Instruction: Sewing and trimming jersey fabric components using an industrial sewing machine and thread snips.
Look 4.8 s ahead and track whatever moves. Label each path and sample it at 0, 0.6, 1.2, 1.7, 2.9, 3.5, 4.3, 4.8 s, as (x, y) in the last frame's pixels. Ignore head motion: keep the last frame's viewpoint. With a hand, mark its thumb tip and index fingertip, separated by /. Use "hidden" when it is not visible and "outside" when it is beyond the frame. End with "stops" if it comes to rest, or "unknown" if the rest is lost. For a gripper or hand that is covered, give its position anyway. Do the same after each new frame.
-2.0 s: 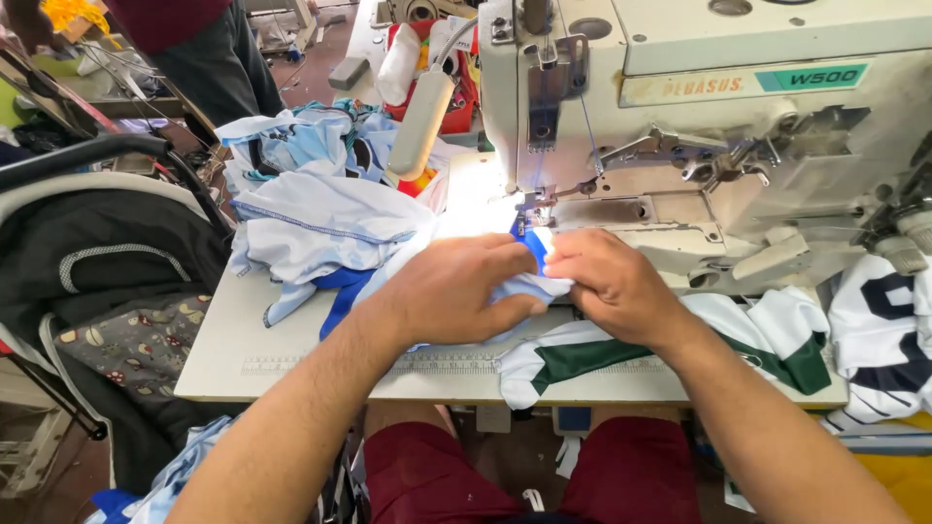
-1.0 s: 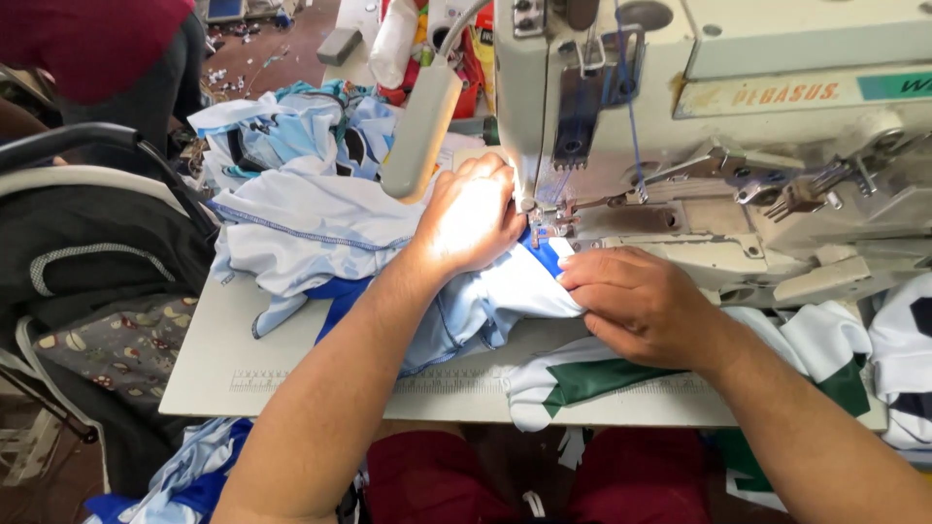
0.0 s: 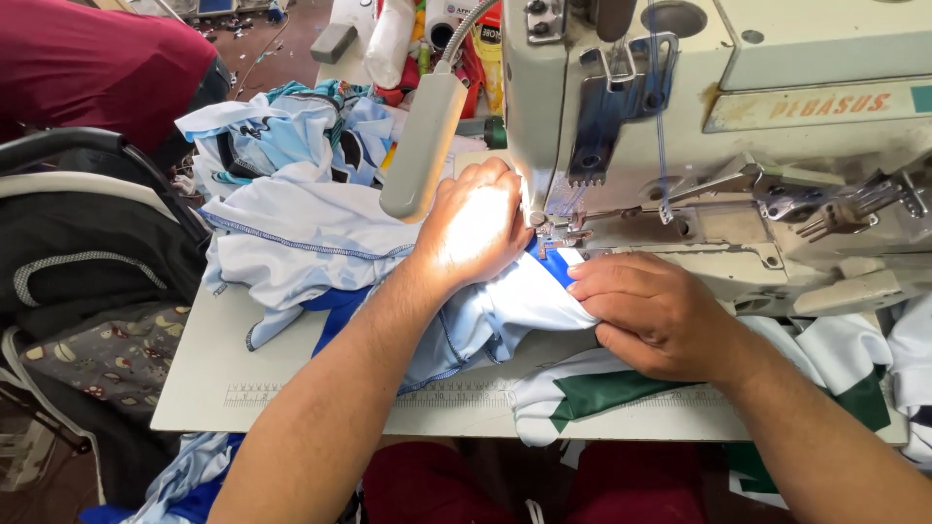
light blue and white jersey with royal blue trim: (364, 262) (368, 261) (353, 284) (345, 297) (351, 284) (350, 267) (326, 301) (328, 295)
left hand: (521, 222)/(512, 205) (514, 217)/(506, 202) (504, 263)/(513, 254) (544, 364)/(532, 348) (535, 319)/(521, 273) (538, 310)/(524, 260) (556, 277)/(566, 257) (556, 251)/(563, 252)
right hand: (589, 318)/(586, 321) (589, 309)/(585, 309) (570, 324)/(552, 321) (563, 316)/(545, 313) (562, 335)/(547, 327) (555, 327)/(543, 319) (555, 286)/(553, 283) (565, 278)/(551, 254)

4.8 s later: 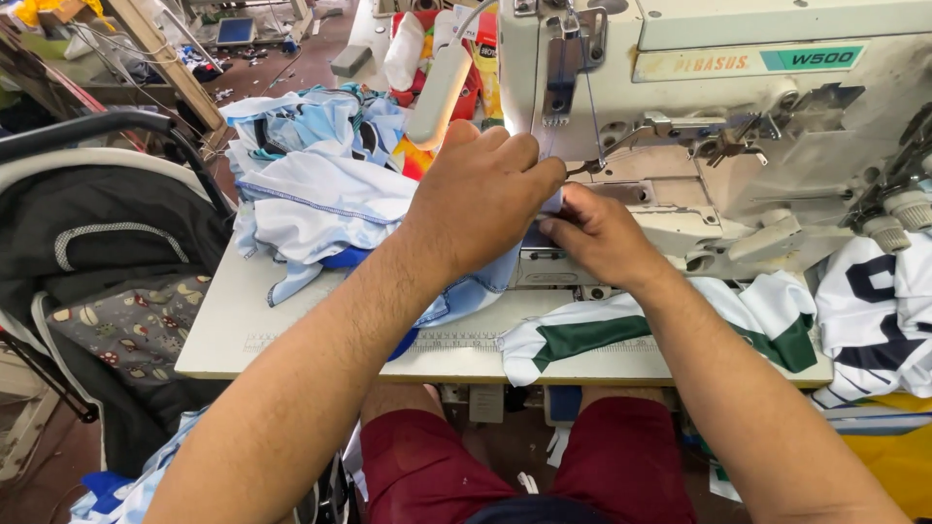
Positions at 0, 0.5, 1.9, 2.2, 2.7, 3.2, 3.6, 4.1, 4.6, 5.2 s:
light blue and white jersey with royal blue trim: (357, 221) (358, 221) (378, 209) (377, 202) (369, 204) (348, 217) (354, 218) (369, 223) (365, 221) (372, 207)
left hand: (538, 177)/(544, 180) (543, 195)/(546, 181) (519, 248)/(518, 220) (520, 238)/(516, 213) (507, 206)/(506, 195) (547, 202)/(546, 202) (567, 175)/(557, 170) (542, 298)/(537, 293) (525, 280)/(518, 244) (526, 256)/(520, 229)
right hand: (548, 226)/(537, 205) (541, 219)/(541, 211) (545, 270)/(534, 260) (548, 262)/(536, 257) (541, 245)/(535, 240) (534, 238)/(536, 229) (544, 220)/(540, 218) (529, 283)/(532, 278) (543, 289)/(532, 282) (551, 272)/(539, 266)

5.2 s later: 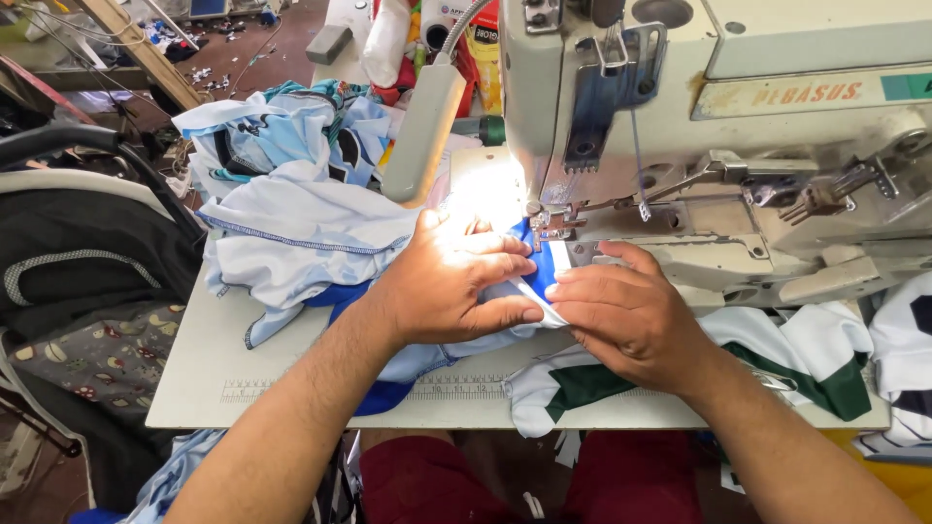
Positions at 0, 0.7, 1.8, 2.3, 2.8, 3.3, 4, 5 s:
light blue and white jersey with royal blue trim: (349, 255) (353, 246) (322, 280) (335, 278) (337, 276) (361, 284) (350, 264) (328, 268)
left hand: (538, 316)/(528, 270) (532, 349)/(522, 331) (537, 342)/(530, 310) (567, 247)/(573, 224) (560, 241)/(567, 227) (550, 389)/(548, 357) (539, 336)/(529, 295) (520, 285)/(519, 262)
right hand: (566, 323)/(553, 318) (563, 295)/(553, 293) (554, 295)/(550, 296) (557, 265)/(557, 241) (555, 253)/(553, 242) (561, 343)/(548, 337) (561, 342)/(549, 334) (546, 287)/(543, 288)

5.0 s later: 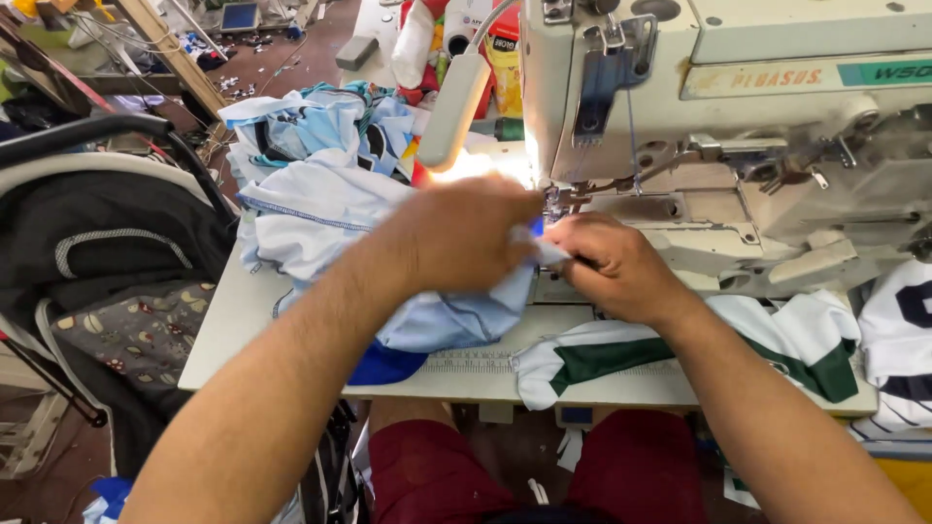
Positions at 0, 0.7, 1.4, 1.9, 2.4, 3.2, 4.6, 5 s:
light blue and white jersey with royal blue trim: (357, 233) (366, 240) (380, 245) (379, 232) (375, 230) (355, 238) (372, 240) (370, 235)
left hand: (527, 250)/(526, 232) (566, 218)/(571, 208) (565, 308)/(562, 268) (538, 296)/(535, 266) (538, 260)/(531, 241) (562, 219)/(557, 210) (546, 296)/(542, 254) (538, 301)/(526, 263)
right hand: (550, 261)/(547, 262) (564, 237)/(562, 230) (560, 322)/(558, 317) (564, 317)/(548, 305) (561, 282)/(553, 275) (559, 261)/(553, 239) (563, 317)/(553, 312) (559, 325)/(545, 313)

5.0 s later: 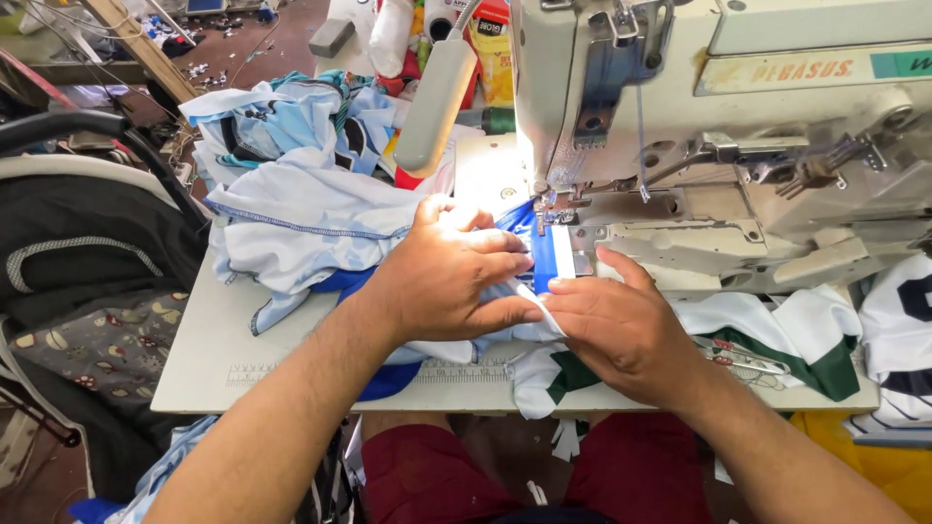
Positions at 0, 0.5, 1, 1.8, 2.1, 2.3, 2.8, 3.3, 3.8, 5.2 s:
light blue and white jersey with royal blue trim: (352, 245) (356, 234) (347, 240) (344, 254) (348, 252) (357, 257) (353, 248) (357, 239) (379, 251) (337, 274)
left hand: (537, 314)/(522, 268) (538, 285)/(521, 246) (538, 323)/(531, 312) (599, 205)/(572, 196) (604, 212)/(562, 213) (603, 313)/(561, 312) (532, 300)/(527, 266) (537, 264)/(526, 245) (414, 342)/(422, 261) (552, 226)/(554, 224)
right hand: (559, 336)/(543, 323) (564, 308)/(550, 298) (564, 280)/(553, 280) (570, 251)/(562, 235) (558, 256)/(567, 264) (573, 306)/(557, 291) (556, 331)/(544, 320) (562, 301)/(553, 295) (561, 277)/(549, 272) (551, 265)/(540, 234)

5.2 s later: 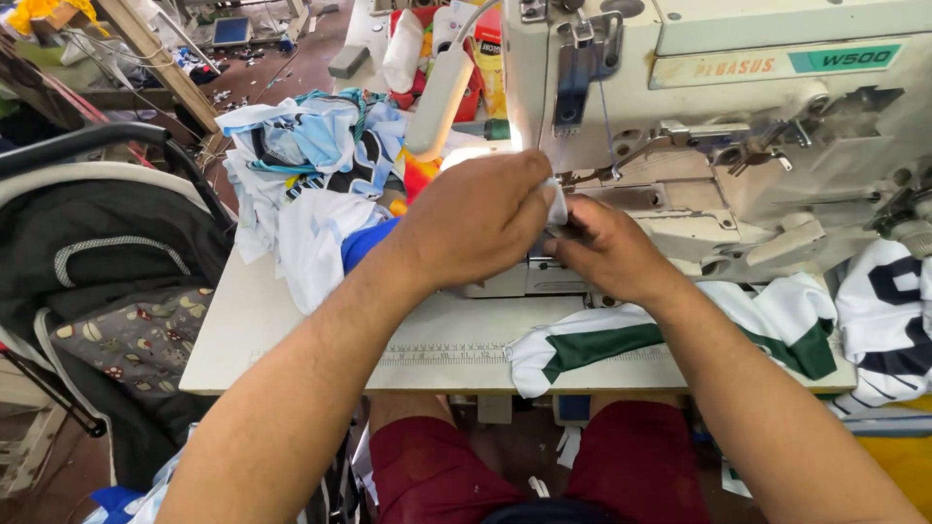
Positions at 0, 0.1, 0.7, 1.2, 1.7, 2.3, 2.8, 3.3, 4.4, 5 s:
light blue and white jersey with royal blue trim: (357, 247) (362, 242) (391, 261) (382, 255) (386, 240) (366, 244) (373, 244) (390, 255) (424, 258) (378, 248)
left hand: (540, 197)/(544, 200) (554, 185)/(549, 183) (551, 317)/(538, 310) (527, 278)/(531, 249) (524, 245)/(524, 226) (555, 203)/(558, 191) (563, 215)/(559, 203) (544, 278)/(541, 250) (565, 331)/(555, 331) (573, 228)/(553, 240)
right hand: (547, 248)/(536, 220) (550, 237)/(543, 219) (539, 293)/(541, 284) (554, 306)/(540, 299) (558, 279)/(544, 274) (553, 240)/(556, 213) (552, 235)/(545, 232) (555, 300)/(551, 292) (570, 262)/(557, 237) (565, 240)/(561, 226)

